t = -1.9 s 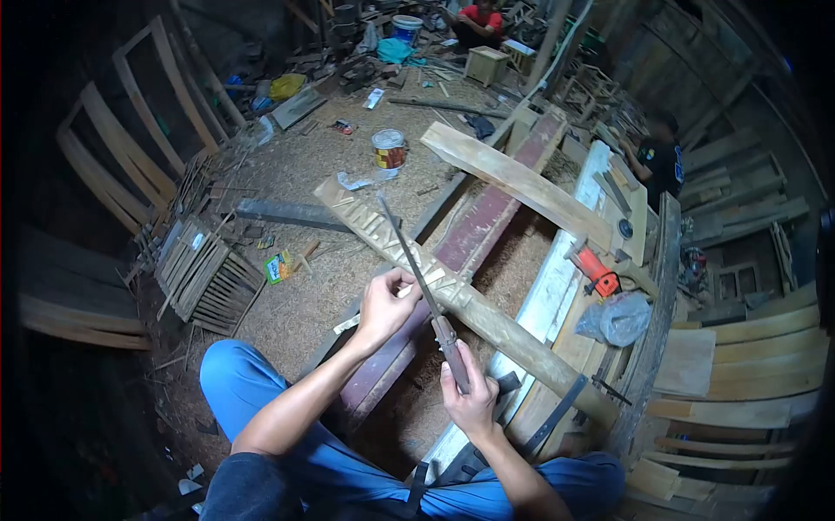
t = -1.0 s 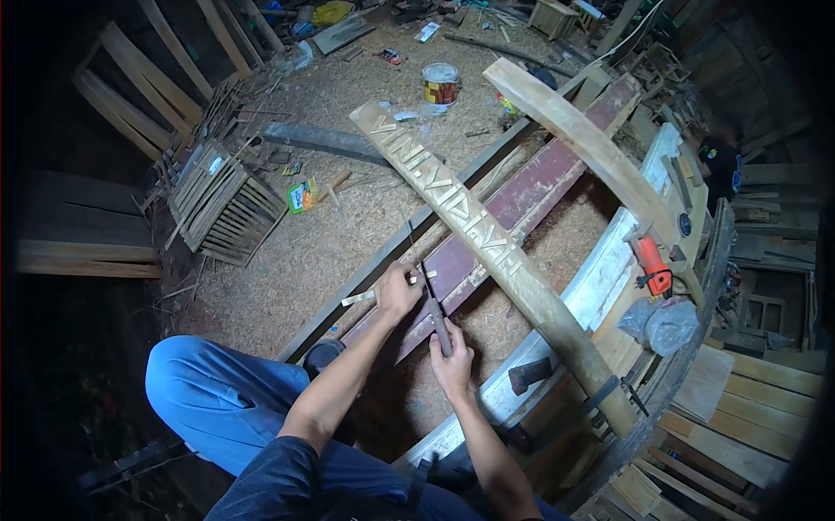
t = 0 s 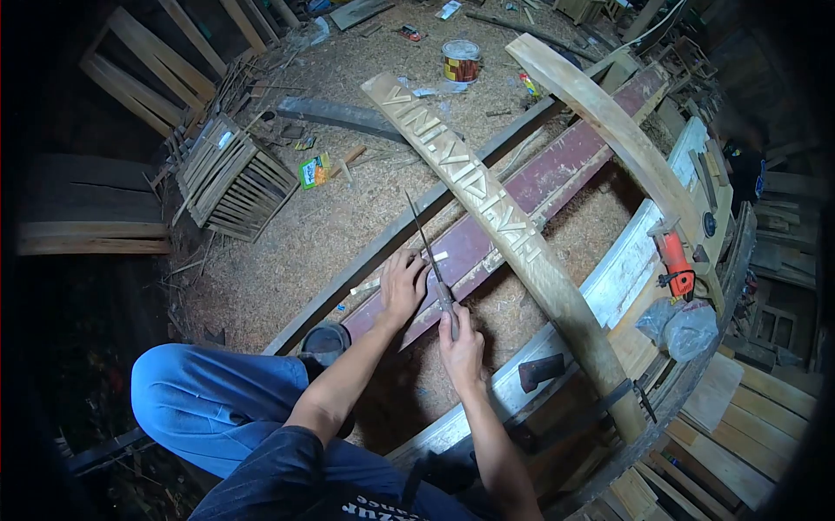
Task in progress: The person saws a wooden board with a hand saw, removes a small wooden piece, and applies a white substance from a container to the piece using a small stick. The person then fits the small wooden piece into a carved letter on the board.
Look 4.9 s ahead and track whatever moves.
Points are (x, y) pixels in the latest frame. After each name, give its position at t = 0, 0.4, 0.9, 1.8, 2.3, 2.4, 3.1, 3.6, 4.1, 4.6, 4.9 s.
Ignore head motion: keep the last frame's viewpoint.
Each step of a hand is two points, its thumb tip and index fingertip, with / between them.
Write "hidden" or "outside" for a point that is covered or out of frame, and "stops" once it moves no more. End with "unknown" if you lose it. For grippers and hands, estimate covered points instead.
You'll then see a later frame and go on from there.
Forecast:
hand saw with wooden handle: (433, 264) (432, 260) (436, 273) (432, 260) (437, 276) (436, 275) (440, 280) (435, 265) (434, 267) (438, 278) (440, 280)
right hand: (444, 311)/(451, 301) (441, 313)/(449, 304) (450, 325)/(455, 316) (441, 315)/(450, 302) (447, 332)/(456, 318) (450, 328)/(458, 314) (452, 331)/(459, 315) (444, 312)/(449, 301) (446, 319)/(452, 306) (447, 328)/(455, 315) (451, 332)/(459, 318)

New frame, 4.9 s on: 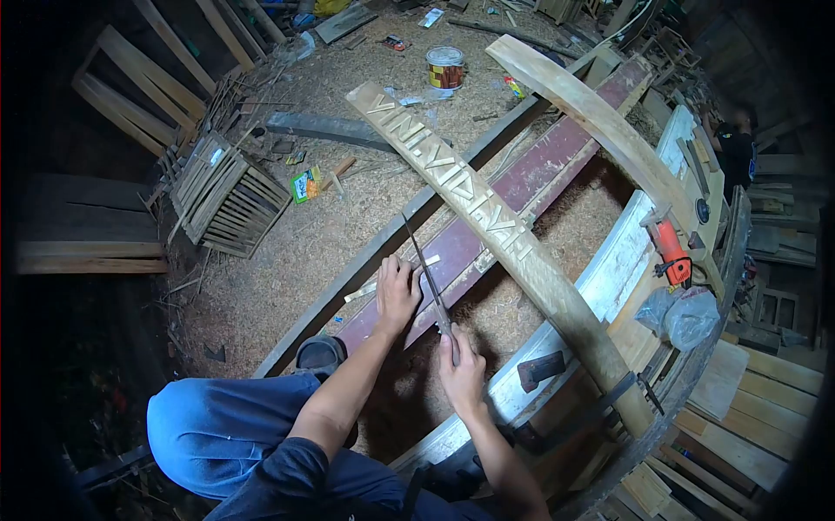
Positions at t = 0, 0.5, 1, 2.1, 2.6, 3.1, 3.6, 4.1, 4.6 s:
hand saw with wooden handle: (431, 283) (425, 266) (433, 285) (421, 266) (418, 257) (420, 259) (441, 293) (425, 265) (419, 255)
right hand: (444, 334)/(451, 319) (436, 314)/(443, 301) (449, 331)/(455, 318) (436, 313)/(445, 301) (433, 300)/(441, 289) (435, 303)/(442, 292) (457, 343)/(465, 330) (440, 301)/(447, 288) (436, 300)/(442, 291)

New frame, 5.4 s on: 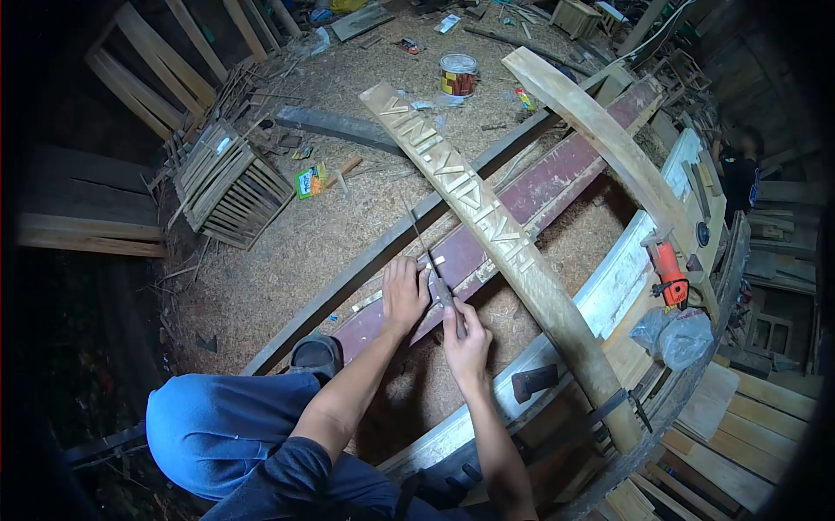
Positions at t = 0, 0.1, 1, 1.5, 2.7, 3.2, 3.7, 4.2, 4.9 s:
hand saw with wooden handle: (436, 270) (426, 261) (450, 302) (432, 273) (459, 283) (427, 259) (432, 268) (449, 279) (433, 264)
right hand: (449, 307)/(454, 297) (443, 301)/(449, 293) (470, 350)/(474, 339) (447, 306)/(452, 296) (478, 337)/(481, 327) (445, 297)/(451, 287) (445, 306)/(451, 297) (470, 336)/(476, 323) (450, 307)/(454, 296)

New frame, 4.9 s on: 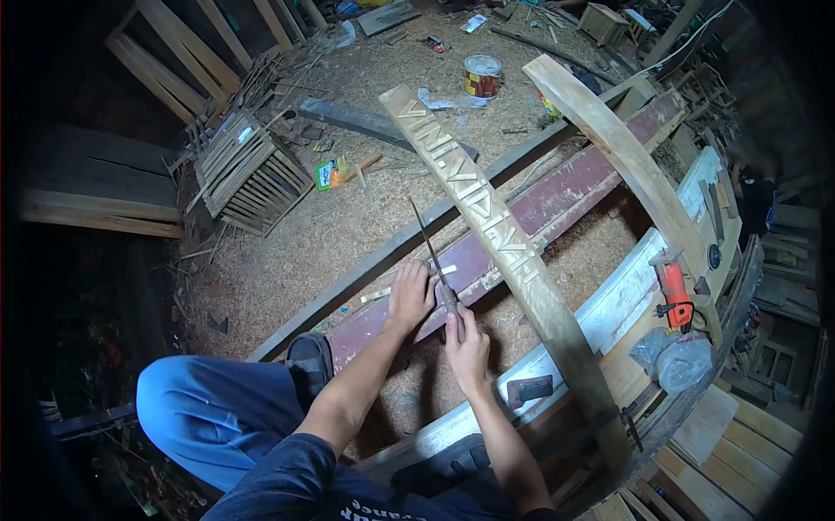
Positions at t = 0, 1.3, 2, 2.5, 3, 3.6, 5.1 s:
hand saw with wooden handle: (438, 270) (434, 264) (449, 271) (437, 266) (484, 281) (438, 261) (436, 261)
right hand: (451, 313)/(457, 302) (446, 311)/(454, 302) (459, 311)/(466, 302) (449, 308)/(454, 300) (493, 336)/(500, 328) (449, 299)/(455, 292) (445, 298)/(452, 290)

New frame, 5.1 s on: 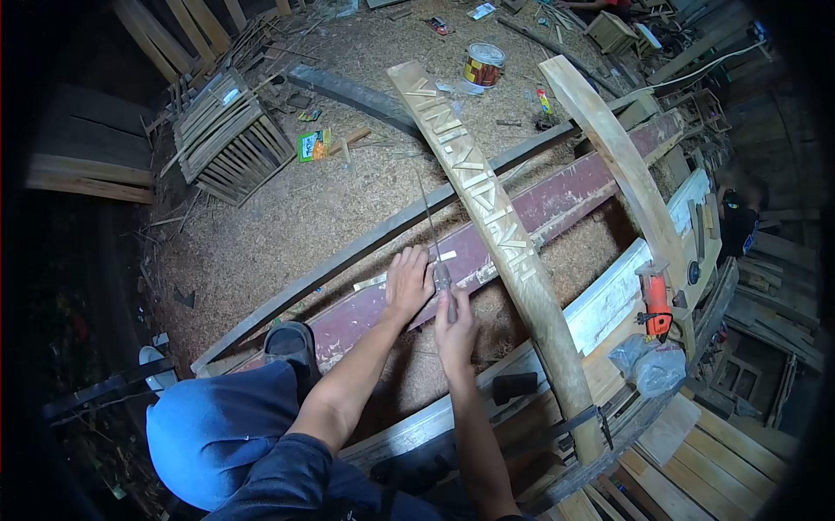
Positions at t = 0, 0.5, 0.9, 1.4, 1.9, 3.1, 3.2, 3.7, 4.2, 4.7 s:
hand saw with wooden handle: (437, 251) (458, 319) (450, 274) (445, 260) (458, 322) (451, 298) (458, 311) (449, 264) (437, 252) (478, 302)
right hand: (443, 291)/(450, 283) (468, 358)/(472, 352) (458, 316)/(462, 309) (453, 298)/(457, 294) (469, 365)/(471, 362) (459, 346)/(463, 346) (471, 355)/(473, 354) (459, 304)/(466, 296) (445, 292)/(452, 286) (480, 358)/(482, 355)

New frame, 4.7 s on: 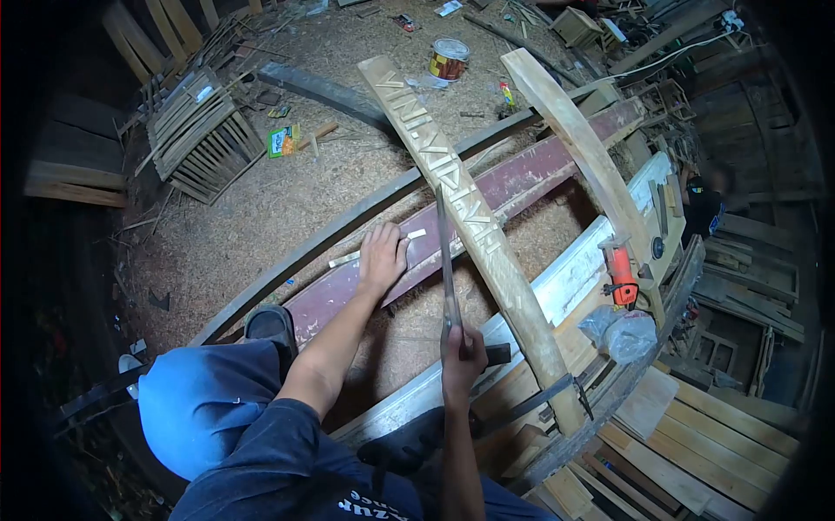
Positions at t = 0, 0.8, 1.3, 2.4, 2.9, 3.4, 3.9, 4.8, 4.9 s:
hand saw with wooden handle: (447, 274) (410, 234) (418, 263) (414, 233) (410, 229) (416, 252) (435, 280) (412, 255) (412, 256)
right hand: (454, 326)/(455, 324) (421, 271)/(426, 268) (427, 310)/(432, 307) (426, 270)/(431, 264) (422, 269)/(429, 262) (421, 295)/(426, 288) (444, 332)/(450, 325) (419, 301)/(428, 290) (418, 302)/(426, 292)

